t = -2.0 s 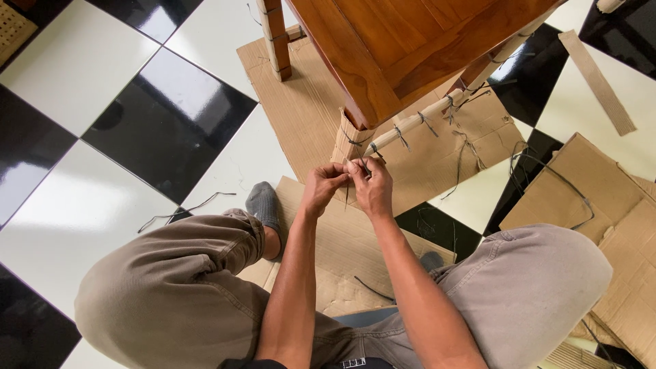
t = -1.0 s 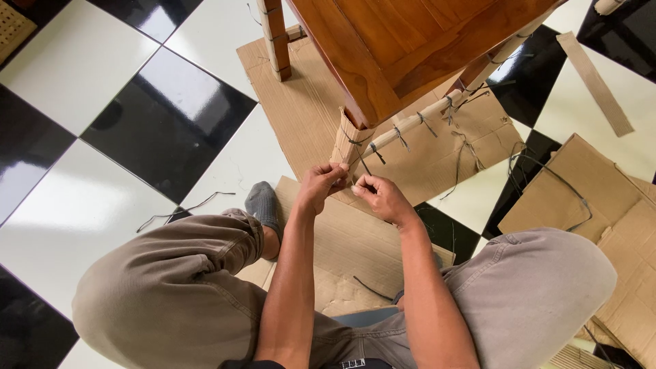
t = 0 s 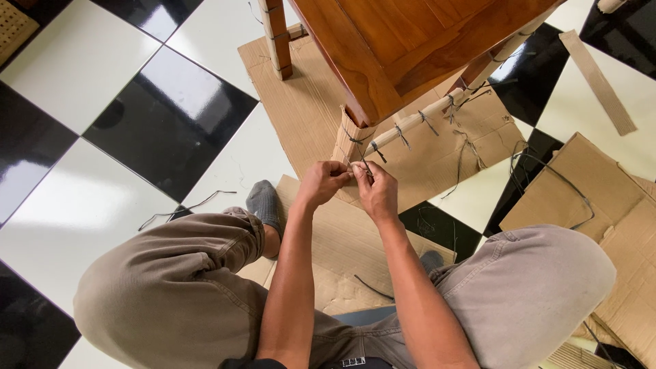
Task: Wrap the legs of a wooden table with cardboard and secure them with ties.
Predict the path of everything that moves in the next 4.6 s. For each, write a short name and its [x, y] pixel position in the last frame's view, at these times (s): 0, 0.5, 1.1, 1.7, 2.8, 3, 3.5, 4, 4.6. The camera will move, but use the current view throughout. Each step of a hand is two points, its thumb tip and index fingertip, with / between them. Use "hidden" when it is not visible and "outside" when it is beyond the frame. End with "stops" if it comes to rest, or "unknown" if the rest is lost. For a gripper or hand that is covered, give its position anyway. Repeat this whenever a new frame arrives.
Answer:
left hand: [350, 176]/[349, 177] [348, 160]/[346, 167] [346, 162]/[351, 167] [357, 179]/[356, 165] [337, 159]/[338, 158] [335, 160]/[336, 158] [336, 165]/[339, 167] [335, 166]/[337, 169] [346, 167]/[347, 170]
right hand: [355, 167]/[353, 166] [352, 168]/[352, 168] [359, 168]/[357, 176] [358, 172]/[359, 176] [363, 174]/[361, 173] [361, 178]/[358, 177] stops

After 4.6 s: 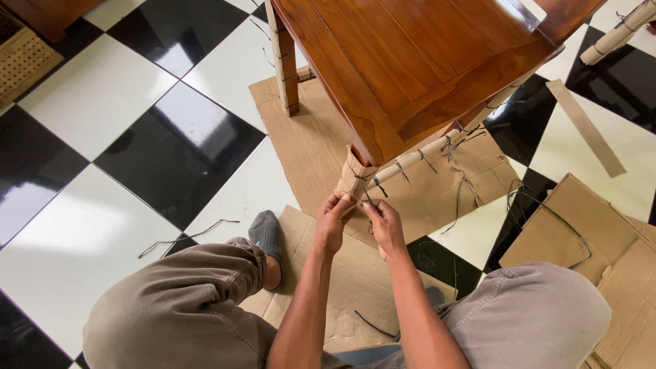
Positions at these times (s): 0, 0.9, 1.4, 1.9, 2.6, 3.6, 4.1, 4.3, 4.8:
thin dark twine tie: [356, 199] [353, 201] [346, 198] [346, 192] [347, 192] [348, 191] [347, 192] [347, 192] [348, 187]
left hand: [348, 194]/[349, 196] [359, 201]/[356, 199] [353, 199]/[347, 195] [348, 190]/[347, 192] [346, 188]/[346, 194] [346, 188]/[348, 194] [349, 197]/[346, 189] [349, 196]/[347, 189] [341, 190]/[342, 185]
right hand: [364, 205]/[361, 206] [353, 193]/[356, 196] [349, 192]/[348, 196] [349, 193]/[346, 191] [349, 194]/[348, 192] [351, 194]/[349, 191] [351, 195]/[347, 193] [351, 194]/[347, 192] [355, 190]/[356, 188]

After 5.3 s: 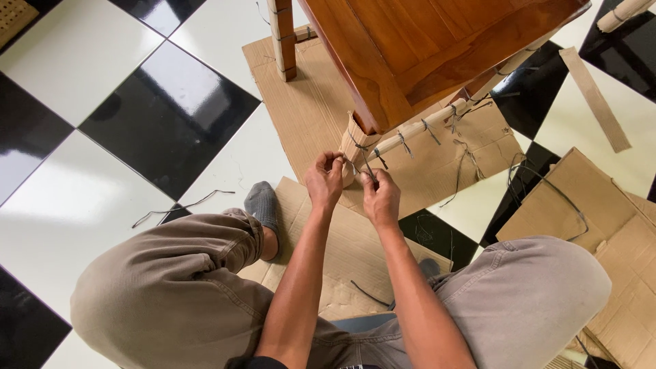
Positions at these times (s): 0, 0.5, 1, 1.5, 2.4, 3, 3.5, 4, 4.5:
olive-brown twine tie: [457, 175] [457, 175] [457, 175] [457, 175] [473, 180] [438, 190] [390, 210] [395, 200] [375, 193]
left hand: [339, 162]/[342, 157] [343, 164]/[342, 159] [362, 215]/[360, 213] [385, 235]/[383, 234] [388, 238]/[389, 239] [395, 221]/[394, 225] [382, 203]/[385, 204] [374, 189]/[377, 192] [364, 186]/[368, 192]
right hand: [363, 175]/[364, 174] [360, 189]/[359, 191] [368, 225]/[365, 222] [390, 241]/[386, 237] [456, 206]/[460, 198] [433, 205]/[433, 196] [395, 220]/[396, 217] [416, 212]/[416, 203] [381, 196]/[380, 202]

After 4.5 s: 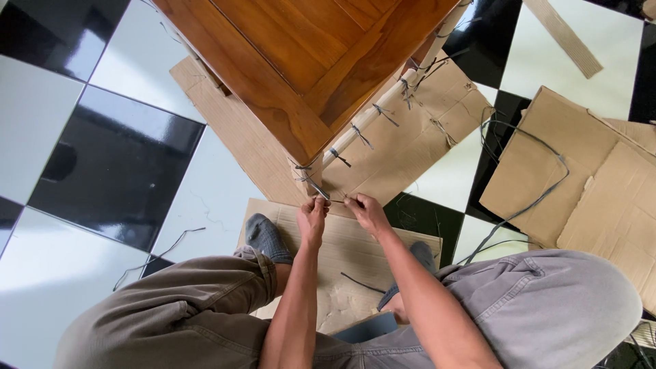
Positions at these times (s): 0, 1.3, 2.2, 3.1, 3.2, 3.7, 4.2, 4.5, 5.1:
olive-brown twine tie: [336, 201] [309, 161] [308, 175] [313, 199] [314, 197] [312, 199] [307, 200] [305, 196] [303, 196]
left hand: [324, 195]/[330, 200] [289, 140]/[301, 152] [289, 181]/[290, 185] [305, 191]/[304, 192] [307, 192]/[305, 193] [313, 193]/[309, 195] [315, 198]/[311, 198] [312, 199]/[311, 200] [309, 207]/[308, 201]
right hand: [344, 201]/[347, 206] [320, 155]/[324, 162] [329, 178]/[328, 182] [321, 200]/[322, 200] [320, 200]/[321, 201] [315, 207]/[312, 204] [311, 210]/[310, 213] [308, 196]/[316, 196] [303, 196]/[309, 197]

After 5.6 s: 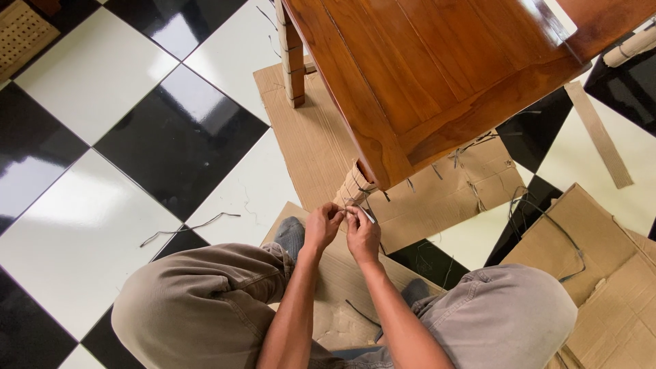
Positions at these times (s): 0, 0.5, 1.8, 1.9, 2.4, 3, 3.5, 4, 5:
left hand: [344, 215]/[343, 215] [347, 210]/[347, 215] [342, 207]/[341, 207] [342, 207]/[341, 208] [343, 210]/[344, 216] [344, 204]/[345, 210] [348, 203]/[347, 205] [347, 207]/[345, 201] [342, 199]/[343, 202]

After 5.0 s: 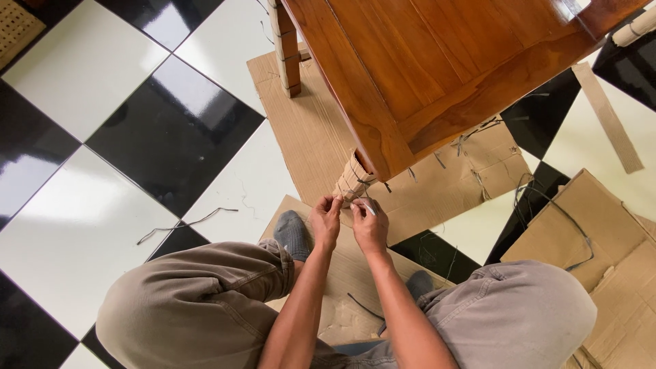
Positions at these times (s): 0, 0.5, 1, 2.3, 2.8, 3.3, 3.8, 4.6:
thin black twine tie: [520, 208] [520, 208] [520, 208] [520, 208] [520, 209] [489, 239] [408, 223] [381, 230]
left hand: [339, 196]/[340, 199] [336, 191]/[338, 194] [329, 187]/[335, 189] [410, 272]/[409, 246] [400, 274]/[406, 244] [400, 274]/[404, 244] [414, 234]/[408, 228] [385, 227]/[382, 230]
right hand: [352, 207]/[353, 204] [359, 207]/[360, 209] [368, 215]/[371, 212] [487, 243]/[491, 241] [517, 231]/[525, 214] [485, 227]/[497, 210] [422, 250]/[425, 227] [400, 246]/[402, 247]

